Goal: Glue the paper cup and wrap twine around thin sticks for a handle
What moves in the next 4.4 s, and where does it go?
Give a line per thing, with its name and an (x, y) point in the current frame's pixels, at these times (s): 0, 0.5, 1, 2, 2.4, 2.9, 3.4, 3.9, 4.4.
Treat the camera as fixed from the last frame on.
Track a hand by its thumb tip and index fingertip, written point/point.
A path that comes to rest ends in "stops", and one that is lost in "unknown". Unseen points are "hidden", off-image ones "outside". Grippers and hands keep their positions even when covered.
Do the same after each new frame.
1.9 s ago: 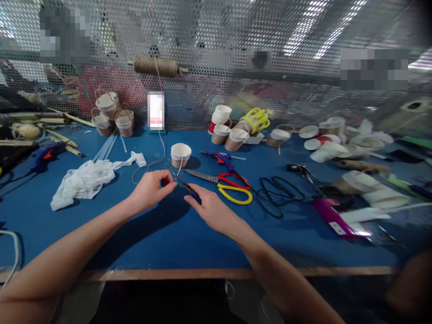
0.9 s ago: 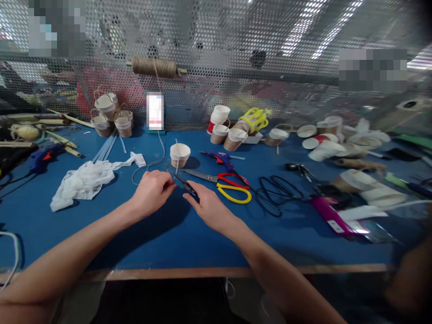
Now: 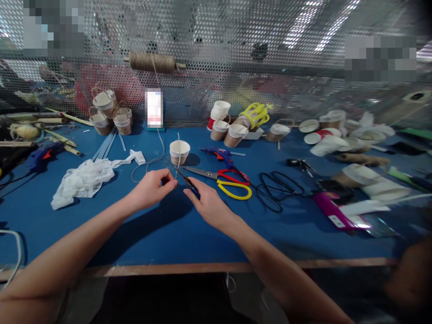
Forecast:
blue-handled pliers: (190, 185) (190, 187) (191, 186) (191, 187) (190, 187) (189, 187) (188, 206) (192, 188) (190, 216)
thin wire-like stick: (178, 164) (178, 165) (177, 165) (184, 164) (183, 164) (182, 164) (169, 185) (164, 160) (193, 182)
left hand: (177, 181)/(171, 187) (180, 186)/(173, 194) (178, 182)/(172, 188) (173, 180)/(169, 191) (173, 181)/(168, 189) (170, 180)/(167, 186) (166, 168)/(176, 165) (163, 171)/(161, 176) (185, 205)/(183, 205)
right hand: (184, 189)/(181, 179) (184, 191)/(176, 183) (185, 189)/(177, 178) (187, 192)/(179, 184) (185, 190)/(181, 187) (184, 190)/(179, 185) (182, 215)/(174, 211) (187, 198)/(190, 181) (189, 175)/(187, 183)

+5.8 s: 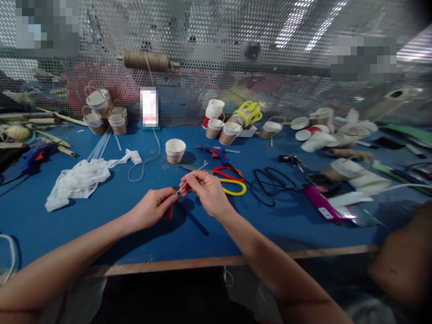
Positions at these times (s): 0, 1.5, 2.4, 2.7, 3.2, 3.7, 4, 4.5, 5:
blue-handled pliers: (188, 213) (188, 213) (188, 213) (188, 213) (185, 200) (197, 177) (192, 178) (188, 180) (189, 183)
thin wire-like stick: (188, 181) (184, 180) (180, 177) (166, 166) (168, 169) (169, 170) (164, 166) (161, 173) (165, 174)
left hand: (179, 197)/(179, 207) (184, 184)/(180, 191) (175, 174)/(179, 182) (166, 170)/(170, 177) (167, 173)/(171, 180) (167, 172)/(171, 177) (162, 169)/(166, 175) (167, 170)/(172, 182) (171, 173)/(172, 184)
right hand: (186, 174)/(183, 181) (186, 175)/(185, 178) (181, 182)/(182, 182) (181, 211)/(185, 199) (188, 211)/(191, 201) (198, 181)/(196, 178) (192, 188)/(188, 171) (193, 192)/(184, 172) (193, 194)/(183, 175)

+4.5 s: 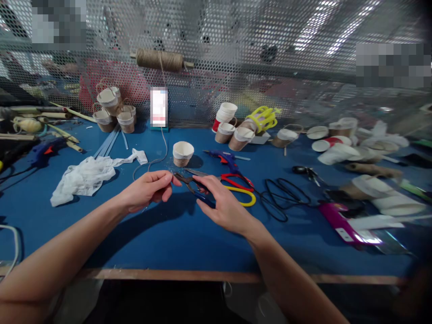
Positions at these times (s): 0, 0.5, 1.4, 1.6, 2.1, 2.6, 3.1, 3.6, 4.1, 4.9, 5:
blue-handled pliers: (196, 189) (197, 192) (198, 192) (198, 193) (199, 193) (201, 195) (200, 196) (200, 196) (201, 199) (204, 199) (205, 200)
thin wire-like stick: (167, 177) (171, 179) (171, 178) (170, 182) (170, 185) (171, 188) (171, 188) (172, 187) (171, 190) stops
left hand: (174, 175)/(177, 187) (177, 179)/(177, 190) (175, 179)/(174, 189) (176, 182)/(177, 191) (176, 185)/(174, 193) (176, 188)/(176, 198) (178, 189)/(176, 200) (178, 187)/(178, 198) (179, 192)/(178, 202) stops
right hand: (199, 200)/(191, 178) (199, 202)/(190, 181) (196, 201)/(190, 182) (197, 203)/(190, 181) (204, 204)/(193, 179) (212, 203)/(197, 180) (208, 204)/(195, 183) (207, 205)/(195, 183) (207, 209)/(192, 185) (212, 208)/(196, 184) (215, 208)/(197, 184)

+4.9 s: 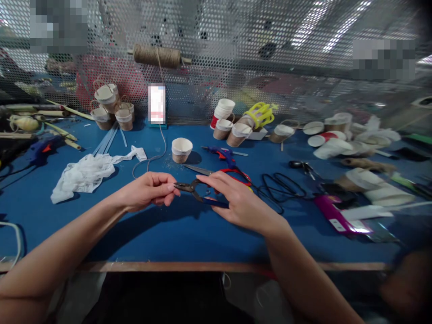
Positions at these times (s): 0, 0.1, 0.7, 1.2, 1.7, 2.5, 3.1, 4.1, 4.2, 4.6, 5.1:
blue-handled pliers: (203, 192) (204, 192) (205, 195) (200, 193) (198, 195) (201, 194) (197, 196) (201, 196) (201, 196) (200, 198) (200, 203)
thin wire-like stick: (172, 187) (173, 187) (174, 191) (174, 178) (173, 177) (172, 184) (174, 179) (169, 193) (169, 193) (174, 181) (177, 182)
left hand: (179, 187)/(176, 195) (178, 187)/(178, 195) (180, 187)/(183, 200) (177, 176)/(178, 189) (176, 178)/(176, 189) (179, 184)/(178, 195) (177, 179)/(177, 189) (179, 186)/(177, 194) (179, 186)/(176, 194) (181, 181)/(178, 191) (178, 183)/(176, 190)
right hand: (211, 202)/(195, 178) (214, 202)/(196, 178) (209, 206)/(196, 184) (201, 201)/(190, 181) (195, 203)/(187, 187) (198, 204)/(187, 182) (197, 205)/(189, 186) (198, 208)/(191, 181) (198, 207)/(191, 181) (198, 208)/(189, 186) (193, 212)/(184, 194)

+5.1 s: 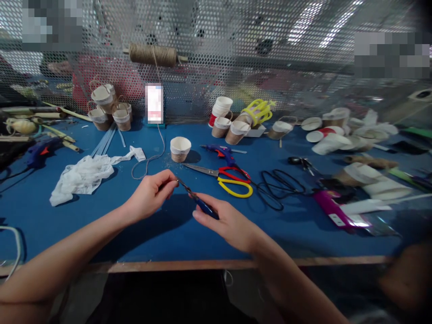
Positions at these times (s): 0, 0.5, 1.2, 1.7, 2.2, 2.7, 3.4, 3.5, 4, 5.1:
right hand: (193, 211)/(184, 193) (194, 209)/(186, 190) (197, 211)/(193, 186) (195, 206)/(188, 188) (193, 209)/(191, 184) (194, 207)/(188, 187) (194, 208)/(192, 183) (193, 207)/(191, 184) (193, 207)/(193, 182) (192, 208)/(191, 185)

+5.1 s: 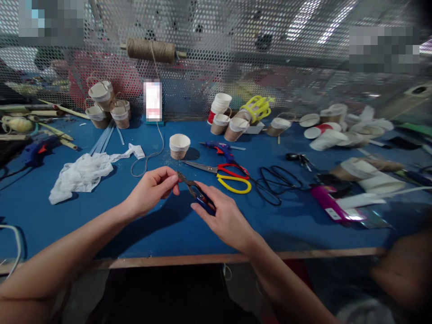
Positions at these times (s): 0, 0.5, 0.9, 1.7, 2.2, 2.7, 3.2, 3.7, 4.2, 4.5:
blue-handled pliers: (199, 194) (201, 196) (204, 194) (201, 191) (203, 189) (205, 128) (188, 127) stops
thin wire-like stick: (178, 177) (179, 176) (178, 178) (176, 175) (171, 168) (160, 163) (164, 166) (168, 169) (172, 184) (172, 196)
left hand: (181, 175)/(178, 184) (182, 178)/(178, 185) (181, 179)/(183, 191) (179, 175)/(179, 187) (173, 170)/(173, 179) (163, 166)/(162, 175) (164, 169)/(168, 173) (169, 168)/(173, 178) (176, 181)/(175, 190) (179, 186)/(180, 199)
right hand: (192, 204)/(191, 182) (193, 203)/(189, 184) (198, 201)/(194, 180) (193, 200)/(191, 179) (196, 200)/(194, 177) (200, 133)/(204, 124) (185, 128)/(185, 124) (171, 159)/(171, 163) (176, 172)/(177, 173) (177, 177)/(178, 177)

